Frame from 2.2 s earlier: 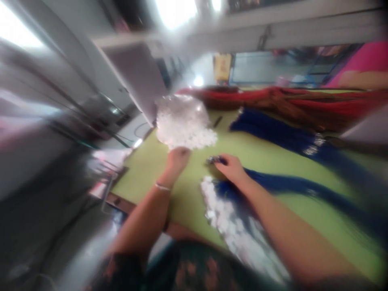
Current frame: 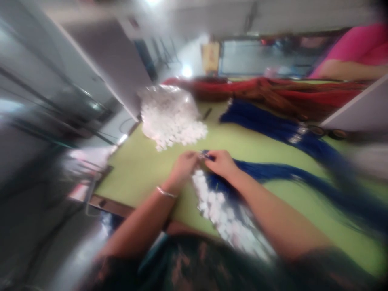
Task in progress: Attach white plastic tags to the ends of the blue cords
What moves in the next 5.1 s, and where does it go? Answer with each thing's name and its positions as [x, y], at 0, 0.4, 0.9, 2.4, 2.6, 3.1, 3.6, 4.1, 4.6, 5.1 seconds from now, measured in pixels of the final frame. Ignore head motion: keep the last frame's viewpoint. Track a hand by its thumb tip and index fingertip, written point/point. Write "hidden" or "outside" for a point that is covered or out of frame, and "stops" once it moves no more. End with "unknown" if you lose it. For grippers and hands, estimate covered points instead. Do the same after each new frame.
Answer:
white plastic tag: [200, 156] [201, 166] hidden hidden hidden hidden hidden hidden hidden hidden
white plastic tag: hidden hidden [183, 143] [200, 155] [200, 156] hidden hidden hidden hidden hidden
white plastic tag: hidden hidden hidden hidden hidden [169, 141] [181, 146] [201, 154] [202, 155] [201, 164]
left hand: [201, 155]/[200, 159] [204, 165]/[203, 169] [187, 143]/[184, 141] [200, 156]/[199, 158] [201, 158]/[200, 160] [175, 145]/[175, 145] [183, 146]/[183, 145] [201, 154]/[201, 154] [202, 157]/[200, 155] [204, 171]/[206, 171]
right hand: [204, 161]/[206, 164] [204, 157]/[205, 158] [205, 155]/[206, 157] [204, 162]/[205, 164] [204, 160]/[206, 165] [204, 157]/[204, 159] [206, 156]/[209, 159] [206, 158]/[207, 160] [206, 159]/[207, 163] [207, 150]/[209, 157]

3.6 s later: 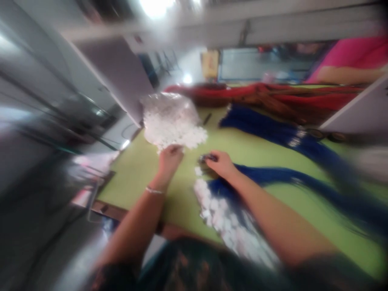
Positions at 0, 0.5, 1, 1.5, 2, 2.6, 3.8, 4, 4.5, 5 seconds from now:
white plastic tag: [182, 150] [202, 159] [202, 159] [202, 169] hidden hidden hidden hidden hidden hidden
white plastic tag: hidden hidden hidden hidden [164, 153] [192, 156] [202, 160] [202, 162] hidden hidden
left hand: [184, 151]/[184, 149] [201, 159]/[201, 158] [202, 161]/[201, 159] [205, 175]/[207, 176] [171, 156]/[169, 154] [192, 154]/[191, 153] [202, 159]/[201, 163] [203, 161]/[202, 165] [172, 151]/[171, 150] [168, 148]/[167, 144]
right hand: [207, 160]/[209, 164] [206, 163]/[208, 164] [207, 164]/[208, 167] [207, 155]/[210, 161] [203, 162]/[202, 159] [207, 160]/[208, 163] [207, 164]/[208, 168] [206, 164]/[208, 168] [206, 160]/[205, 161] [204, 160]/[207, 166]

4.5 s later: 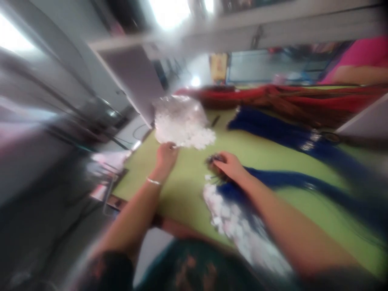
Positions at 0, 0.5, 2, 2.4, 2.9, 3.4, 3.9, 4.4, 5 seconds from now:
white plastic tag: [175, 147] [174, 147] [210, 160] [210, 163] hidden hidden hidden hidden hidden
white plastic tag: hidden hidden hidden hidden hidden [204, 147] [207, 160] [207, 156] [208, 161]
left hand: [181, 151]/[180, 151] [177, 148]/[176, 145] [209, 163]/[208, 162] [212, 170]/[211, 168] [197, 148]/[197, 145] [203, 150]/[203, 147] [208, 163]/[207, 160] [207, 158]/[210, 152] [209, 158]/[208, 161]

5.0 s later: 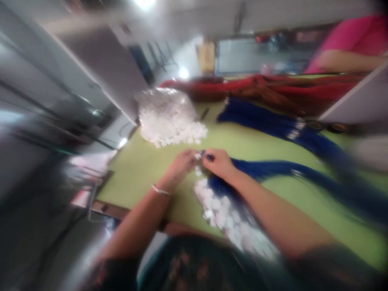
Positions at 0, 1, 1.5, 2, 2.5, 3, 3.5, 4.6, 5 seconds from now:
white plastic tag: hidden hidden [194, 142] [193, 145] [193, 149] [199, 155] [203, 157] hidden hidden
left hand: [198, 153]/[198, 156] [201, 159]/[200, 160] [195, 146]/[199, 145] unknown
right hand: [204, 159]/[205, 163] [204, 158]/[207, 163] [207, 151]/[207, 152] [206, 151]/[209, 155] [208, 152]/[209, 154] [207, 156]/[208, 158] [205, 159]/[209, 162] [206, 153]/[204, 151] [207, 152]/[206, 152]

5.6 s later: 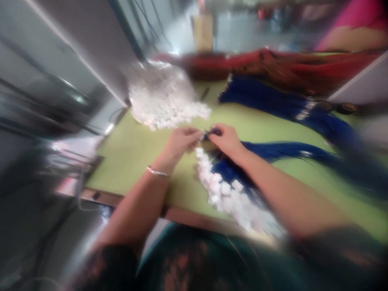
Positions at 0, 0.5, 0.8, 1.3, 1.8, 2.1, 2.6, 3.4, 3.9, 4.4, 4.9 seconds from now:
white plastic tag: hidden hidden hidden hidden hidden hidden hidden hidden [179, 130] [200, 136] [200, 137]
left hand: [203, 135]/[201, 136] [204, 134]/[203, 130] [204, 135]/[202, 135] [201, 131]/[200, 136] [201, 130]/[197, 136] [201, 131]/[198, 137] [204, 133]/[201, 138] [217, 166]/[212, 171] [179, 131]/[182, 134] [199, 130]/[198, 134] [202, 131]/[200, 139]
right hand: [211, 135]/[209, 135] [208, 135]/[208, 135] [207, 133]/[209, 137] [207, 133]/[212, 139] [208, 134]/[213, 140] [209, 136]/[211, 141] [208, 137]/[211, 143] [215, 122]/[215, 130] [208, 133]/[209, 137] [209, 135]/[209, 136] [208, 140]/[212, 141]

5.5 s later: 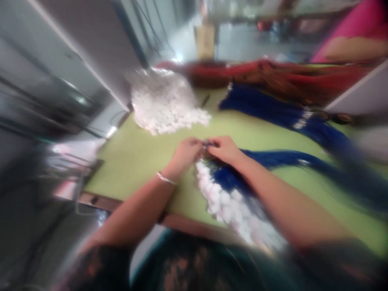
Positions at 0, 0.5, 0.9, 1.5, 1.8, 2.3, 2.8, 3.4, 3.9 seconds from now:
thin bundle of blue cords: [271, 158] [278, 158] [279, 159] [272, 161] stops
white plastic tag: hidden hidden hidden hidden hidden [179, 133] [189, 138] [203, 145] [204, 147]
left hand: [206, 142]/[203, 148] [208, 158]/[209, 162] [207, 149]/[208, 152] [174, 127]/[173, 127] [179, 130]/[176, 132] [178, 133]/[178, 133] unknown
right hand: [209, 148]/[211, 152] [219, 132]/[223, 134] [212, 155]/[212, 152] [209, 143]/[211, 149] [208, 144]/[210, 149] [207, 145]/[209, 151] [209, 145]/[209, 149] [208, 148]/[210, 152] [208, 151]/[211, 155]

